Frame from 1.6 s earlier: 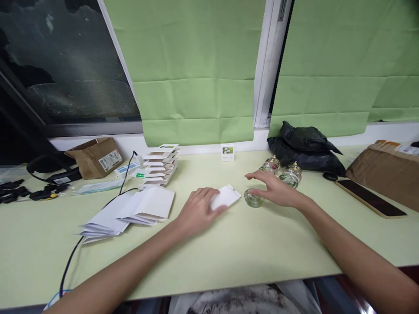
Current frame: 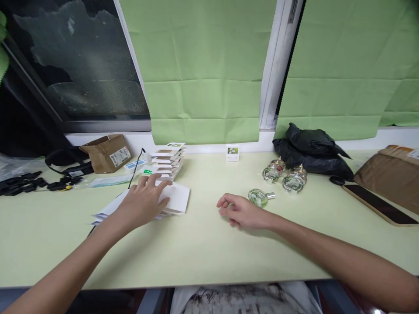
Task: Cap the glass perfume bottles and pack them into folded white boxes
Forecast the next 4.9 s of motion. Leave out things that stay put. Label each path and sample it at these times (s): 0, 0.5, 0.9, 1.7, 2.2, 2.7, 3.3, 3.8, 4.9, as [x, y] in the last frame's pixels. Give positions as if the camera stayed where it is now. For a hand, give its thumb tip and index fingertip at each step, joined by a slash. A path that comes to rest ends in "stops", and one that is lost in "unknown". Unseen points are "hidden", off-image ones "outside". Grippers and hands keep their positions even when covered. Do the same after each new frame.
round green glass perfume bottle: [258, 198] [258, 197] [238, 197] [227, 197] [259, 183] [261, 181] stops
white perfume box with green flower print: [232, 154] [232, 154] [232, 154] [232, 154] [232, 154] [234, 153] [229, 197] [229, 205] [231, 202]
left hand: [168, 197]/[170, 185] [222, 206]/[223, 190] [245, 205]/[241, 184] [236, 205]/[230, 197] [230, 170]/[223, 161] [234, 155]/[229, 152] [230, 214]/[230, 188] [237, 234]/[234, 200] [226, 205]/[234, 195]
right hand: [219, 209]/[219, 209] [268, 204]/[266, 196] [248, 192]/[245, 194] [230, 198]/[231, 195] [257, 178]/[257, 174] [260, 177]/[259, 170] [236, 204]/[229, 192] [235, 211]/[229, 200] [238, 195]/[235, 194]

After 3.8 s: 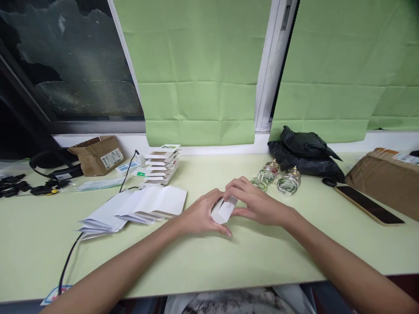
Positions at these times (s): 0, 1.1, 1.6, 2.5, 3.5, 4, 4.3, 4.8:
white perfume box with green flower print: [223, 209] [225, 206] [225, 200] [225, 203] [207, 191] [201, 183] [207, 183] [208, 178]
white folded cardboard insert: hidden hidden hidden hidden [246, 212] [237, 205] [234, 209] [234, 209]
left hand: [232, 238]/[230, 203] [221, 209]/[230, 198] [218, 204]/[219, 191] [234, 224]/[229, 193] [214, 201]/[211, 181] [201, 170]/[209, 176] [196, 168]/[210, 172] [208, 180]/[214, 171]
right hand: [230, 215]/[225, 204] [234, 198]/[231, 198] [241, 195]/[225, 192] [243, 197]/[243, 202] [271, 214]/[264, 218] [253, 188]/[252, 192] [242, 188]/[240, 190] [232, 181]/[234, 178]

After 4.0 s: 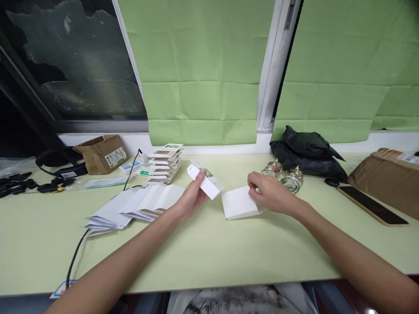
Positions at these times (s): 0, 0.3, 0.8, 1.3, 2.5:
left hand: [204, 170]/[212, 176] [199, 167]/[212, 171] [211, 179]/[216, 171] [207, 175]/[212, 168] [210, 176]/[212, 175]
right hand: [255, 188]/[254, 191] [245, 187]/[243, 189] [235, 180]/[236, 178] [236, 190]/[235, 178] [230, 191]/[233, 182]

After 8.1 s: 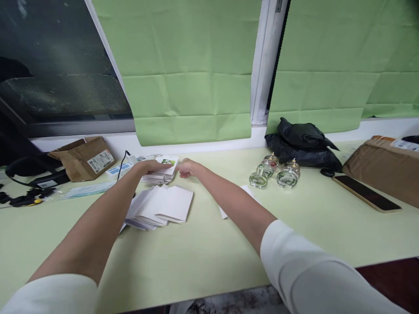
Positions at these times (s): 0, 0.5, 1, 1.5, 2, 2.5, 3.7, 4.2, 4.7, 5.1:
white perfume box with green flower print: [165, 164] [161, 160] [155, 154] stops
white folded cardboard insert: [236, 202] [236, 202] [236, 202] [239, 202] [243, 226] [223, 210] [211, 213] [177, 202] [170, 198] [158, 194]
round green glass perfume bottle: hidden hidden hidden hidden [228, 204] [245, 196] [251, 203] [256, 201] [256, 201] [253, 199]
silver perfume cap: hidden hidden hidden hidden [243, 203] hidden hidden [271, 203] [271, 203] [267, 200]
right hand: [166, 165]/[171, 168] [185, 167]/[190, 167] [206, 171]/[204, 170] [248, 187]/[242, 184] [242, 220]/[234, 198] [244, 211]/[238, 194] [243, 214]/[237, 202] [192, 233]/[184, 210] [184, 226]/[179, 204] [233, 210]/[229, 202]

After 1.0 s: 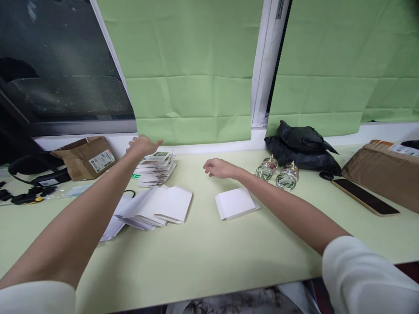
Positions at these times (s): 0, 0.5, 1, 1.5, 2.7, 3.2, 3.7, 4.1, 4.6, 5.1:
white folded cardboard insert: [236, 203] [238, 203] [242, 227] [222, 211] [210, 214] [177, 202] [170, 198] [158, 194] [170, 200] [170, 200]
round green glass perfume bottle: hidden hidden [228, 206] [244, 198] [250, 205] [255, 203] [255, 203] [252, 201] [248, 199] [228, 204]
silver perfume cap: hidden hidden [242, 204] hidden hidden [270, 205] [270, 205] [266, 202] [262, 198] [229, 191]
left hand: [170, 139]/[154, 137] [235, 217]/[231, 196] [226, 238]/[235, 232] [217, 213]/[213, 195] [197, 208]/[202, 196] [169, 203]/[168, 195] [170, 198]/[167, 188] [194, 200]/[193, 190] [249, 207]/[242, 184] [236, 209]/[228, 204]
right hand: [206, 172]/[204, 171] [248, 188]/[241, 186] [241, 222]/[234, 200] [243, 213]/[237, 195] [242, 215]/[236, 203] [191, 234]/[184, 210] [184, 226]/[178, 205] [232, 212]/[229, 204] [262, 198]/[264, 201] [232, 195]/[230, 196]

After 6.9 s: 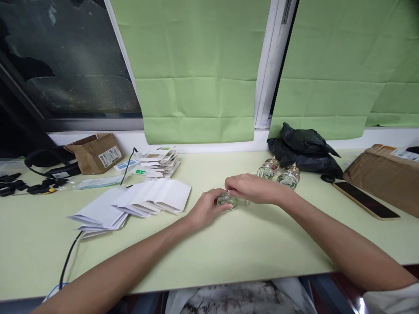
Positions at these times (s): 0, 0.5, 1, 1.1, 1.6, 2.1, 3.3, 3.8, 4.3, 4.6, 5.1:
round green glass perfume bottle: [227, 201] [226, 200] [225, 196] [224, 194] [224, 194] [243, 188] [286, 187] stops
silver perfume cap: [247, 202] [247, 202] [247, 202] [247, 202] [247, 202] [247, 202] [248, 198] hidden hidden hidden [277, 196]
small spray nozzle piece: hidden [229, 192] [237, 193] [238, 205] [236, 209] [235, 211] [235, 211] [235, 209] hidden hidden hidden
left hand: [233, 205]/[228, 203] [234, 205]/[231, 200] [232, 202]/[228, 197] [230, 200]/[227, 194] [224, 201]/[223, 196] [236, 197]/[232, 181] [223, 193]/[224, 188] stops
right hand: [231, 191]/[233, 195] [234, 193]/[236, 196] [241, 195]/[239, 198] [241, 206]/[238, 207] [238, 209]/[238, 209] [251, 190]/[251, 184] [249, 209]/[244, 191] [234, 213]/[233, 211] [273, 199]/[274, 201] [273, 196]/[274, 198] [276, 199]/[276, 196]

